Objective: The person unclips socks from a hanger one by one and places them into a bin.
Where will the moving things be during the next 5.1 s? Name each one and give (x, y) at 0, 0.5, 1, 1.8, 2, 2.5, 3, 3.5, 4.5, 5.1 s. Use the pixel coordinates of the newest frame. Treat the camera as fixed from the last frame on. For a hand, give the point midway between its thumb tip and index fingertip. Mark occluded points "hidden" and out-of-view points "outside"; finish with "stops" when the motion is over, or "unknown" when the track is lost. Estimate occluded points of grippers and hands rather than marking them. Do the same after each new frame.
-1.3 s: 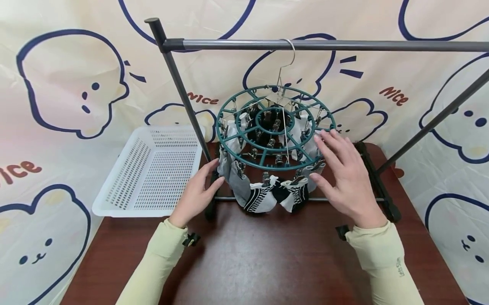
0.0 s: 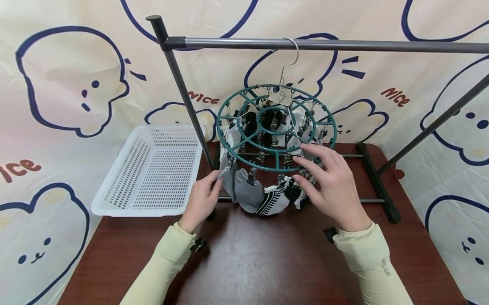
gray ankle sock: (228, 181) (235, 188) (239, 193) (240, 204) (239, 205) (241, 206) (240, 207) (241, 211) (210, 190) (190, 165)
left hand: (220, 176) (223, 182) (230, 188) (231, 191) (231, 194) (233, 193) (233, 193) (233, 195) (197, 183) (171, 154)
right hand: (289, 167) (270, 180) (232, 191) (230, 168) stops

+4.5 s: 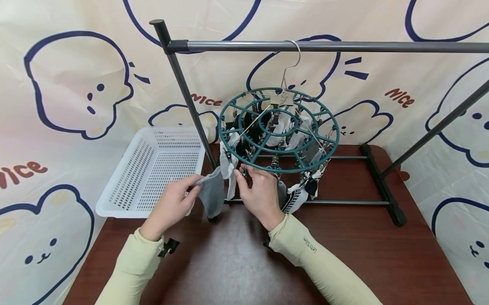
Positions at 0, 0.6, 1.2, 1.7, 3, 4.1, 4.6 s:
gray ankle sock: (212, 191) (190, 168) (177, 146) (160, 141) (188, 151) (194, 166) (194, 167)
left hand: (200, 185) (174, 157) (156, 135) (141, 129) (176, 149) (191, 166) (191, 169)

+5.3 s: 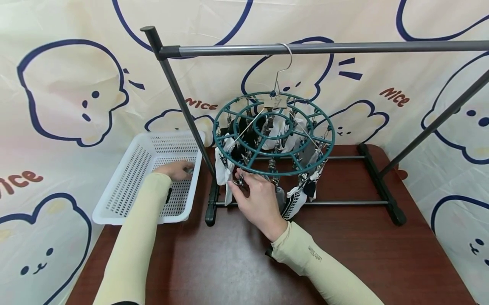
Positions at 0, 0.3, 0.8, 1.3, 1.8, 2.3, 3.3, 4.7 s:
gray ankle sock: (280, 197) (280, 197) (280, 197) (280, 197) (267, 200) (272, 207) (269, 209) (184, 168)
left hand: (188, 172) (188, 168) (195, 168) (240, 197) (266, 204) (268, 209) (263, 211) (166, 174)
right hand: (228, 176) (229, 179) (252, 183) (278, 184) (268, 186) (268, 183) (267, 182) (272, 181)

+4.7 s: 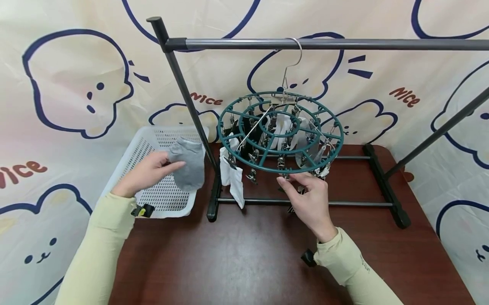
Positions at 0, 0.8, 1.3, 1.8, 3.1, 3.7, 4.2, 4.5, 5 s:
gray ankle sock: (188, 164) (151, 137) (159, 140) (171, 148) (188, 164) (189, 163) (186, 162) (178, 163) (178, 163)
left hand: (170, 169) (140, 137) (148, 138) (166, 145) (177, 167) (180, 167) (184, 159) (180, 162) (168, 196)

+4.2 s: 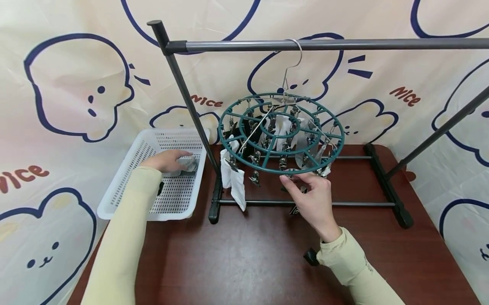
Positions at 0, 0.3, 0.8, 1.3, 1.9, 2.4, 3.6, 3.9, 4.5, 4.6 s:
left hand: (184, 161) (181, 164) (170, 198) (167, 211) stops
right hand: (278, 179) (279, 180) (282, 180) (282, 181) (292, 178) (279, 174) (311, 164) (314, 162) (319, 157) (320, 157)

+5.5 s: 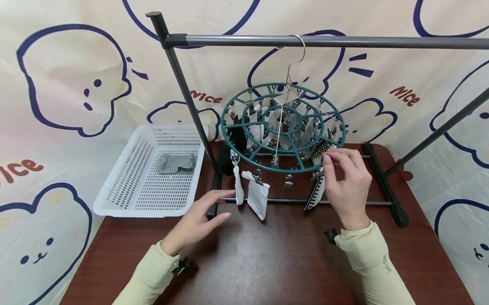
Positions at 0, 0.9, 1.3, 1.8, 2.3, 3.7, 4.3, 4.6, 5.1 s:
white ankle sock: (258, 197) (263, 204) (258, 196) (259, 197) (256, 197) (253, 202) (254, 202) (254, 202) (252, 205)
left hand: (227, 204) (254, 185) (255, 193) (255, 190) (253, 189) (251, 188) (252, 188) (252, 187) (252, 194)
right hand: (320, 155) (320, 155) (320, 155) (320, 157) (270, 183) (242, 172) stops

